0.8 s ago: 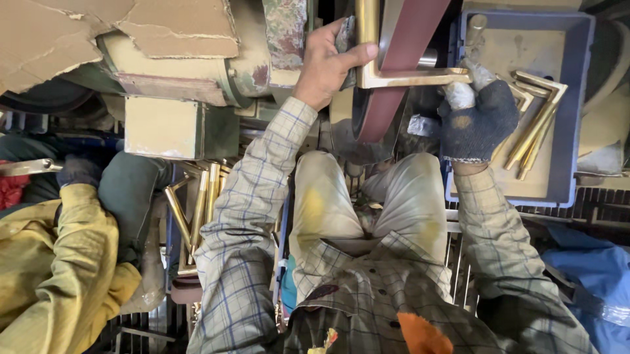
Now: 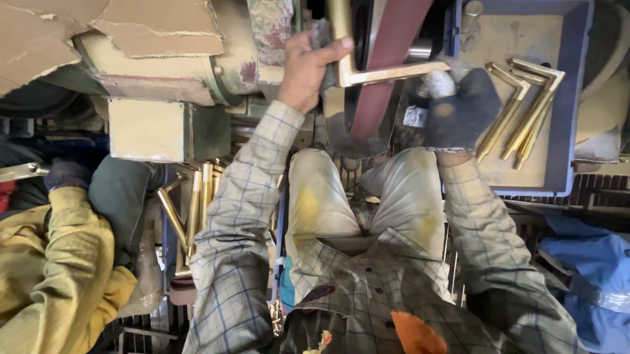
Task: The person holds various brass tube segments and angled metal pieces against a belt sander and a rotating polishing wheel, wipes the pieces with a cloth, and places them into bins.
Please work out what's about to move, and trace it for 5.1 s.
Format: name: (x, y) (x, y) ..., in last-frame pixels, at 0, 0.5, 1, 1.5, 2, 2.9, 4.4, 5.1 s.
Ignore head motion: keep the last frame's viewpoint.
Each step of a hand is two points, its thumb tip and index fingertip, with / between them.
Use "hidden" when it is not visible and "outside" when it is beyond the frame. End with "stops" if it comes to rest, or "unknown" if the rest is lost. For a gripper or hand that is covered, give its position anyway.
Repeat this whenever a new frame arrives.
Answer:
L-shaped brass handle: (366, 76) (383, 82) (384, 77) (378, 67) (365, 64) (338, 158) (428, 292) (369, 271)
small dark grey cloth: (321, 39) (343, 55) (345, 69) (341, 70) (325, 69) (298, 147) (358, 228) (315, 245)
left hand: (347, 44)/(343, 40) (366, 45)/(359, 46) (365, 40)/(361, 44) (355, 31)/(356, 36) (342, 31)/(345, 29) (316, 129)/(315, 124) (345, 216)/(350, 210) (337, 252)/(333, 241)
right hand: (434, 75)/(443, 68) (451, 76)/(462, 85) (452, 73)/(469, 94) (446, 59)/(464, 78) (434, 55)/(451, 67) (406, 154)/(423, 140) (398, 274)/(395, 255) (395, 263)/(404, 258)

